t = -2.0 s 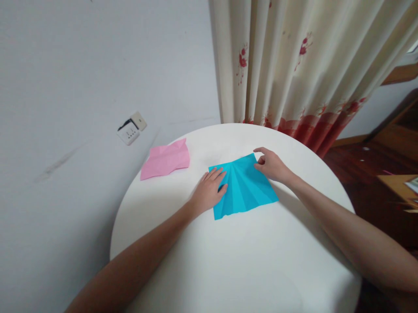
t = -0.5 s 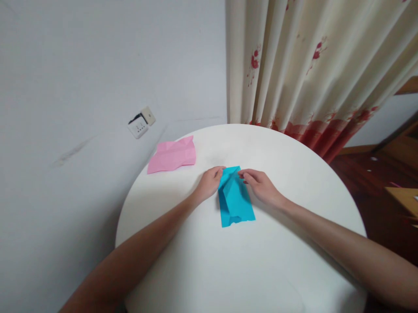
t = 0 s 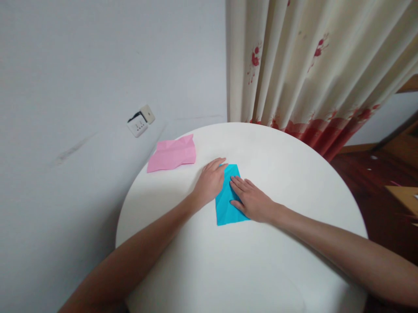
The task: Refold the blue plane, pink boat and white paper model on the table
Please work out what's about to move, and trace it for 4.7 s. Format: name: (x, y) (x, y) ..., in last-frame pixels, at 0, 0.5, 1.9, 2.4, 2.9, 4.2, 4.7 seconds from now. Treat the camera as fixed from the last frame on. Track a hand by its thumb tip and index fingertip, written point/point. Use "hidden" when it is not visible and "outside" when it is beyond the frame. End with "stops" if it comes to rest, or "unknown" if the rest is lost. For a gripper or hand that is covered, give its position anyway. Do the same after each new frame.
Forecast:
left hand: (222, 172)/(229, 165) (232, 184)/(234, 171) (233, 185)/(236, 172) unknown
right hand: (231, 202)/(229, 183) (236, 190)/(234, 175) (254, 239)/(247, 214) (240, 180)/(237, 169) (242, 178)/(242, 166) (238, 179)/(237, 167) (254, 219)/(244, 200)

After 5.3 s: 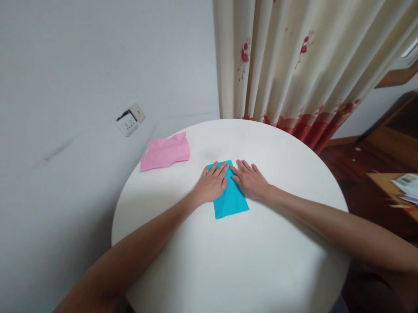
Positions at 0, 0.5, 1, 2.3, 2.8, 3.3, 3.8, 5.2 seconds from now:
right hand: (233, 177)/(232, 167) (234, 170)/(235, 159) (233, 170)/(230, 161) (236, 194)/(233, 169) unknown

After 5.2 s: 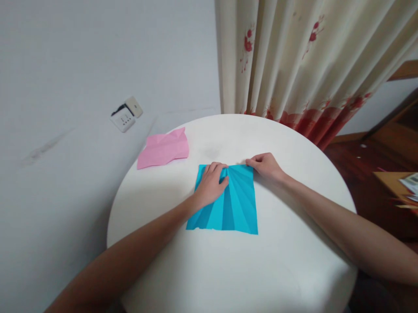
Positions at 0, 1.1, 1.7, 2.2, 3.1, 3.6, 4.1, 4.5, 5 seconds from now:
left hand: (227, 176)/(229, 169) (228, 179)/(227, 164) (227, 178)/(221, 164) (229, 180)/(231, 167) unknown
right hand: (245, 160)/(247, 167) (231, 178)/(230, 163) (230, 177)/(229, 161) (241, 166)/(239, 157) (251, 158)/(250, 155) (245, 161)/(245, 149) (240, 176)/(226, 170) (236, 178)/(230, 171) (239, 171)/(238, 160)

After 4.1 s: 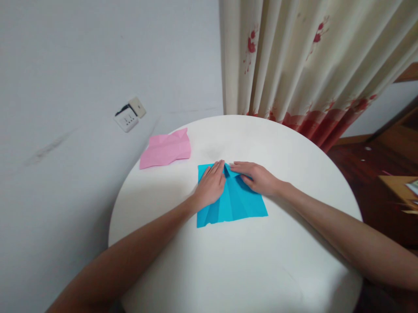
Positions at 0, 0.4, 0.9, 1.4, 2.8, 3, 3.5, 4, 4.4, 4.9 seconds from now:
left hand: (224, 175)/(226, 162) (231, 180)/(230, 166) (231, 182)/(232, 166) (231, 182)/(232, 166) (229, 184)/(234, 171) (228, 182)/(231, 167) (228, 182)/(234, 172) (228, 183)/(232, 176) (222, 184)/(229, 177) (223, 179)/(228, 170)
right hand: (242, 178)/(228, 171) (238, 179)/(232, 173) (241, 172)/(240, 161) (237, 178)/(229, 174) (243, 172)/(241, 162) (242, 172)/(241, 162) (242, 173)/(241, 162) (233, 180)/(233, 165) stops

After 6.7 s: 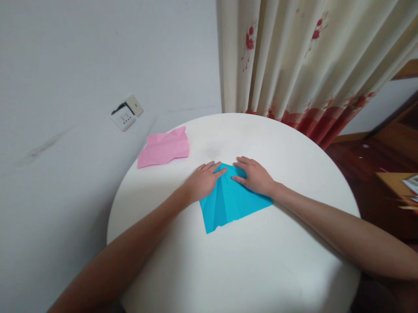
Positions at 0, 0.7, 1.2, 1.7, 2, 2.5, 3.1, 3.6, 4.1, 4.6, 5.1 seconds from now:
blue creased paper sheet: (231, 195) (231, 195) (231, 194) (232, 194) (232, 192) (225, 196) (214, 196) stops
right hand: (233, 178)/(233, 164) (237, 174)/(241, 157) (253, 174)/(253, 155) (254, 153)/(252, 161) (244, 158)/(240, 172) (239, 169)/(229, 177) (233, 181)/(225, 178) (231, 189)/(223, 182) (231, 193)/(226, 191) (229, 199)/(224, 167) (235, 209)/(225, 174)

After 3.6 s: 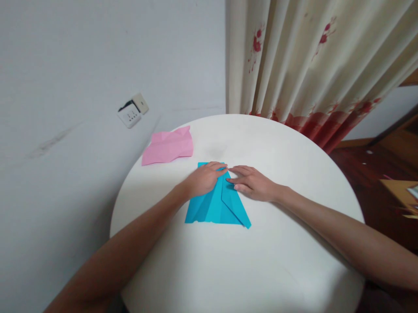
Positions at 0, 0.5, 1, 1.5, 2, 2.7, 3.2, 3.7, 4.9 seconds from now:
blue creased paper sheet: (217, 197) (217, 197) (217, 196) (217, 196) (217, 195) (220, 196) (226, 195) (227, 192) (227, 191)
left hand: (218, 176)/(230, 172) (216, 176)/(228, 168) (217, 176)/(228, 169) (217, 177)/(228, 168) (218, 178)/(229, 168) (219, 177)/(229, 168) (228, 180)/(231, 170) stops
right hand: (234, 189)/(226, 182) (235, 193)/(229, 192) (232, 200)/(228, 167) (239, 210)/(229, 175) (239, 223)/(223, 193) (231, 192)/(225, 175) (231, 193)/(228, 172) (232, 188)/(230, 169) (233, 189)/(231, 170)

